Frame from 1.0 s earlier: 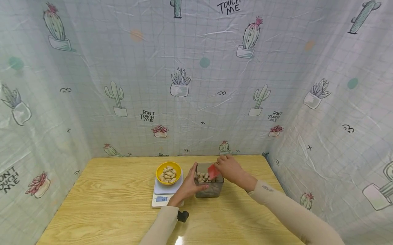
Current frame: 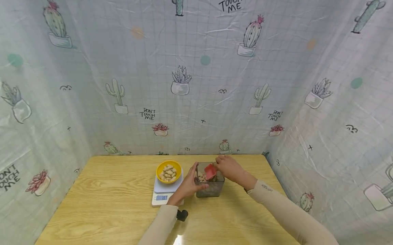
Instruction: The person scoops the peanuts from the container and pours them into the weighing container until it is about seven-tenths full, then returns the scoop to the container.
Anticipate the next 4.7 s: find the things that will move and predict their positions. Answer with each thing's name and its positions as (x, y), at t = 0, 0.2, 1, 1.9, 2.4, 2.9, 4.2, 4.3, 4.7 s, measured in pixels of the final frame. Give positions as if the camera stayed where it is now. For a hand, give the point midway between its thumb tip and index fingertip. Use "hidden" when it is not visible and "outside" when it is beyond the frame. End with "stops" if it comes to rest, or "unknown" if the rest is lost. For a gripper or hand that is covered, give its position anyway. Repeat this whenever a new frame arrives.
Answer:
pink plastic scoop: (211, 171) (209, 172) (208, 176) (208, 174) (208, 172) (211, 171) (205, 157) (203, 157) (192, 157)
scoopful of peanuts: hidden hidden hidden (201, 175) (202, 172) (205, 171) (197, 156) (195, 156) (184, 156)
left hand: (202, 173) (201, 173) (202, 174) (201, 173) (201, 174) (200, 174) (178, 162) (174, 163) (162, 165)
right hand: (215, 168) (213, 168) (211, 176) (211, 174) (214, 172) (217, 171) (210, 158) (207, 157) (196, 158)

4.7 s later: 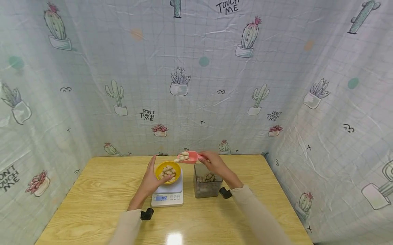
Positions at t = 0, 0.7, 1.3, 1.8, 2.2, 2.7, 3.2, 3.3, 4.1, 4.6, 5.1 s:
pink plastic scoop: (191, 157) (180, 165) (177, 167) (179, 160) (187, 159) (199, 160) (212, 163) (213, 165) (210, 173) (212, 172) (209, 174)
scoopful of peanuts: (183, 157) (174, 165) (172, 171) hidden hidden hidden hidden hidden hidden hidden hidden
right hand: (195, 158) (186, 164) (180, 165) (184, 159) (194, 159) (207, 161) (220, 164) (221, 166) (217, 171) (216, 169) (212, 171)

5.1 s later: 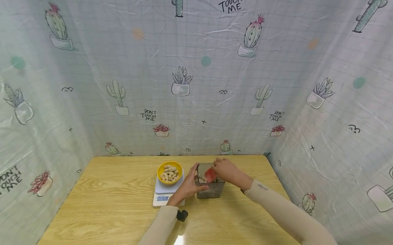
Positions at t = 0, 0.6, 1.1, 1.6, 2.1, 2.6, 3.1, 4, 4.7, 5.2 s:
pink plastic scoop: (211, 175) (208, 174) (208, 177) (207, 176) (205, 176) (206, 176) (207, 175) (212, 171) (207, 160) (192, 160)
scoopful of peanuts: hidden hidden hidden hidden (201, 178) (202, 178) (202, 176) (207, 171) (201, 159) (185, 160)
left hand: (202, 174) (201, 174) (201, 175) (201, 175) (201, 175) (202, 175) (201, 175) (201, 175) (190, 165) (169, 164)
right hand: (214, 171) (213, 171) (212, 176) (210, 175) (210, 174) (208, 175) (213, 173) (219, 171) (213, 161) (198, 161)

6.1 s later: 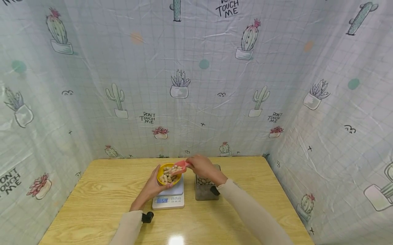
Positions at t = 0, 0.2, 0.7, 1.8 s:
pink plastic scoop: (180, 167) (179, 167) (180, 162) (211, 171)
right hand: (184, 165) (182, 166) (184, 162) (218, 172)

